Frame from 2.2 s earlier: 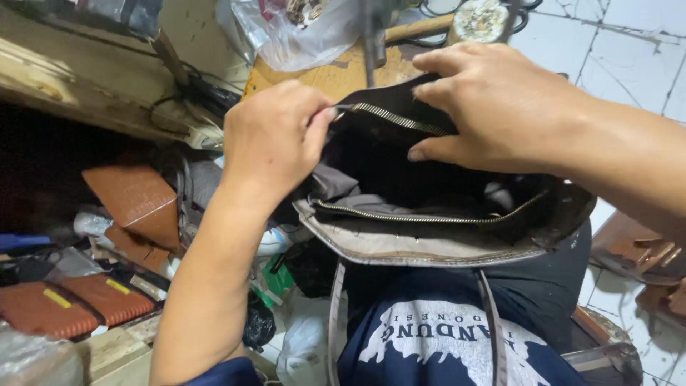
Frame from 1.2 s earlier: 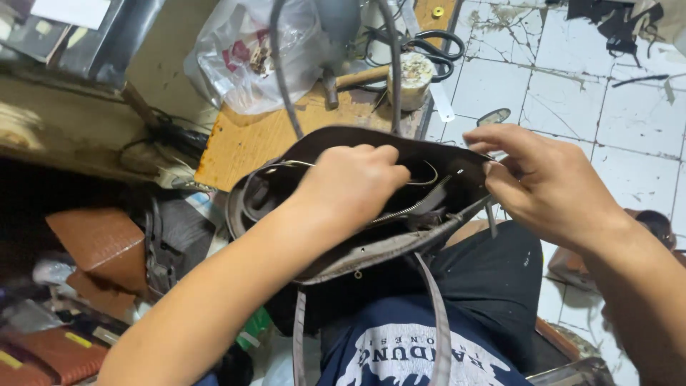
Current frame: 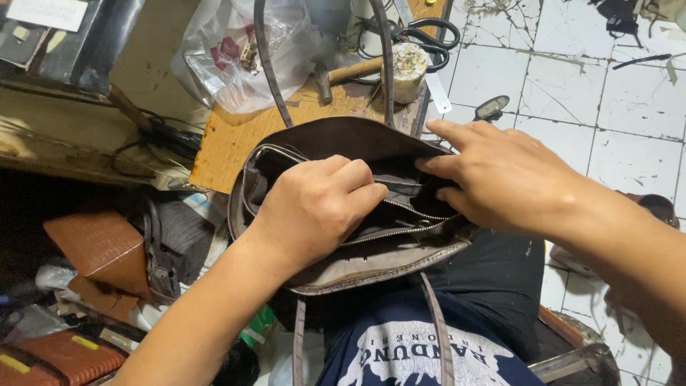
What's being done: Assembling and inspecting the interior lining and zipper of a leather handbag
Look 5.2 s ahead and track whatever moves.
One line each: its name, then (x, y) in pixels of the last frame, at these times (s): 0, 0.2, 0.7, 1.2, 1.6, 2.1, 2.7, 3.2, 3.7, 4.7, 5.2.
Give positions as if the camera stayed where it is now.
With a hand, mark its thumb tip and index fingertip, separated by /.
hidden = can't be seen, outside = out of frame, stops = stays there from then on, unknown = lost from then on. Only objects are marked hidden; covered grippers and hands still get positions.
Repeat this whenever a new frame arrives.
left hand: (369, 186)/(363, 201) (366, 215)/(365, 208) (420, 180)/(415, 177) (428, 182)/(418, 163) (438, 163)/(407, 156) (438, 158)/(431, 150) (436, 154)/(430, 147) (433, 155)/(429, 149) (435, 158)/(426, 154) (437, 161)/(424, 157) (284, 206)/(275, 146)
right hand: (446, 193)/(419, 162) (436, 182)/(439, 180) (452, 192)/(452, 171) (457, 176)/(462, 176) (464, 173)/(467, 167) (465, 165)/(474, 165) (465, 156)/(472, 159) (463, 152)/(478, 165) (464, 153)/(481, 166) (458, 154)/(456, 153) (467, 157)/(467, 152)

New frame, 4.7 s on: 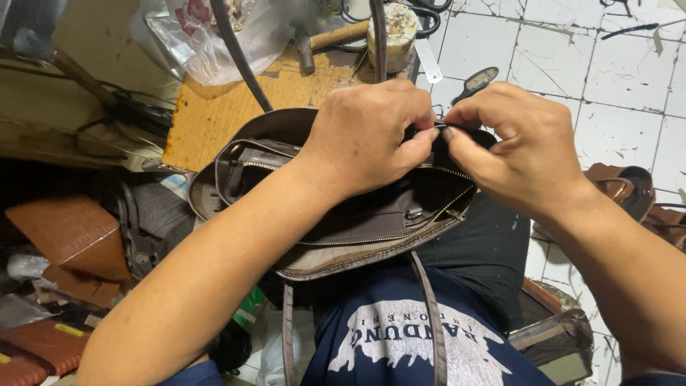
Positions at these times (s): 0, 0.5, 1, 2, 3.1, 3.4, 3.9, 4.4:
dark brown leather handbag: (343, 193) (358, 179) (347, 186) (349, 189) (349, 184) (350, 183) stops
left hand: (429, 133)/(416, 130) (264, 186)/(251, 119) (226, 163)/(230, 151) (225, 164)/(231, 152) (425, 137)/(417, 133) (422, 135)/(414, 135) (427, 147)/(422, 136) (447, 141)/(442, 128)
right hand: (452, 126)/(450, 124) (461, 129)/(462, 124) (470, 110)/(469, 105) (474, 115)/(470, 110) (463, 130)/(454, 109) (446, 110)/(444, 118) (473, 124)/(467, 97) (484, 123)/(467, 112)

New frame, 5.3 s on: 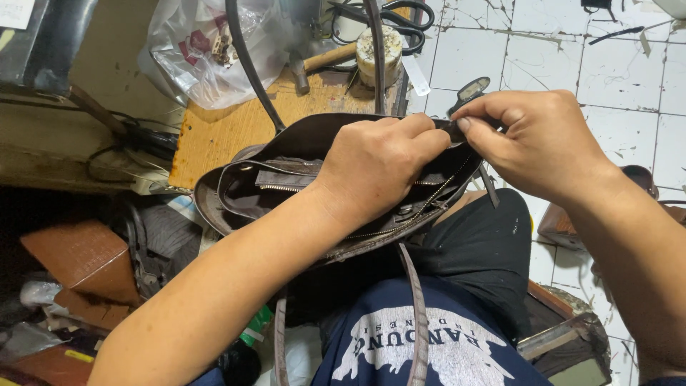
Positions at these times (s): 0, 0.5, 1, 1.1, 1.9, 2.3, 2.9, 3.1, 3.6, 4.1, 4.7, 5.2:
left hand: (427, 148)/(430, 148) (434, 142)/(424, 126) (436, 139)/(427, 122) (434, 138)/(428, 124) (428, 138)/(430, 123) (428, 141)/(427, 126) (425, 140)/(424, 121) (428, 137)/(433, 120) (423, 135)/(430, 121) (425, 139)/(431, 128) (406, 141)/(389, 141) (406, 138)/(387, 142)
right hand: (466, 121)/(455, 124) (467, 130)/(452, 125) (474, 132)/(451, 127) (477, 133)/(450, 130) (449, 141)/(444, 119) (449, 137)/(442, 127) (458, 133)/(445, 124) (460, 131)/(453, 129) (454, 136)/(442, 122) (449, 137)/(441, 129) (455, 134)/(444, 131) (445, 137)/(437, 119)

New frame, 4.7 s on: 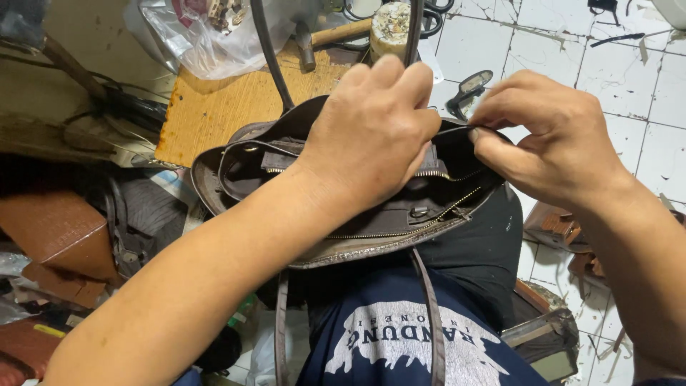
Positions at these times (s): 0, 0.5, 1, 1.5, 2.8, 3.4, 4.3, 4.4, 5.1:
left hand: (429, 131)/(411, 131) (429, 128)/(408, 131) (432, 127)/(412, 122) (404, 128)/(392, 126) (432, 150)/(427, 147) (427, 126)/(423, 126) (409, 130)/(393, 126) stops
right hand: (481, 128)/(470, 124) (469, 131)/(464, 110) (456, 124)/(460, 120) (454, 127)/(451, 102) (449, 112)/(455, 126) (459, 127)/(462, 117) (450, 125)/(453, 116) (450, 125)/(452, 115) (453, 121)/(445, 100)

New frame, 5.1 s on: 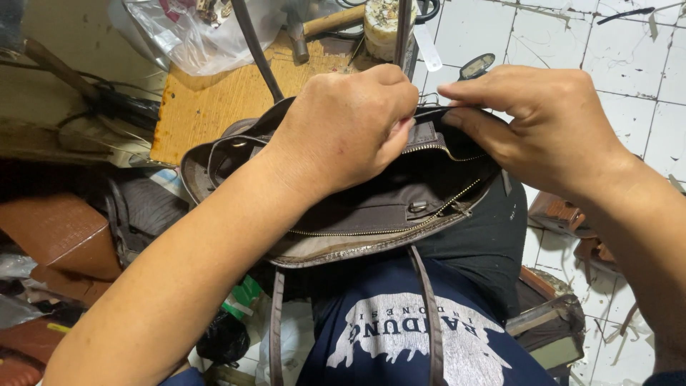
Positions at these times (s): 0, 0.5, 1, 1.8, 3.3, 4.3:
left hand: (407, 120)/(390, 119) (410, 120)/(395, 113) (406, 119)/(393, 115) (397, 118)/(388, 116) (407, 108)/(399, 102) (410, 120)/(395, 110)
right hand: (450, 114)/(441, 92) (444, 116)/(439, 109) (436, 117)/(429, 86) (483, 136)/(483, 92) (475, 227)/(482, 224) (491, 239)/(492, 239)

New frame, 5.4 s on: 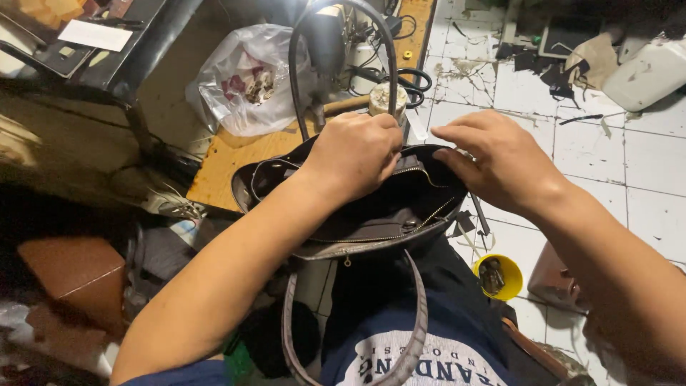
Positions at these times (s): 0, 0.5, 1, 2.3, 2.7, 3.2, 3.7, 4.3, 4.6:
dark brown leather handbag: (352, 198) (359, 199) (373, 194) (368, 198) (368, 198) (369, 200) (371, 200) (370, 197) (364, 197)
left hand: (400, 154)/(388, 149) (305, 161)/(313, 121) (281, 177)/(281, 161) (276, 175)/(275, 174) stops
right hand: (439, 156)/(432, 133) (436, 151)/(434, 149) (445, 151)/(447, 146) (372, 192)/(352, 180) (356, 185)/(344, 170) (343, 156)/(330, 156) (321, 177)/(317, 170) (379, 163)/(387, 166) (392, 139)/(399, 147)

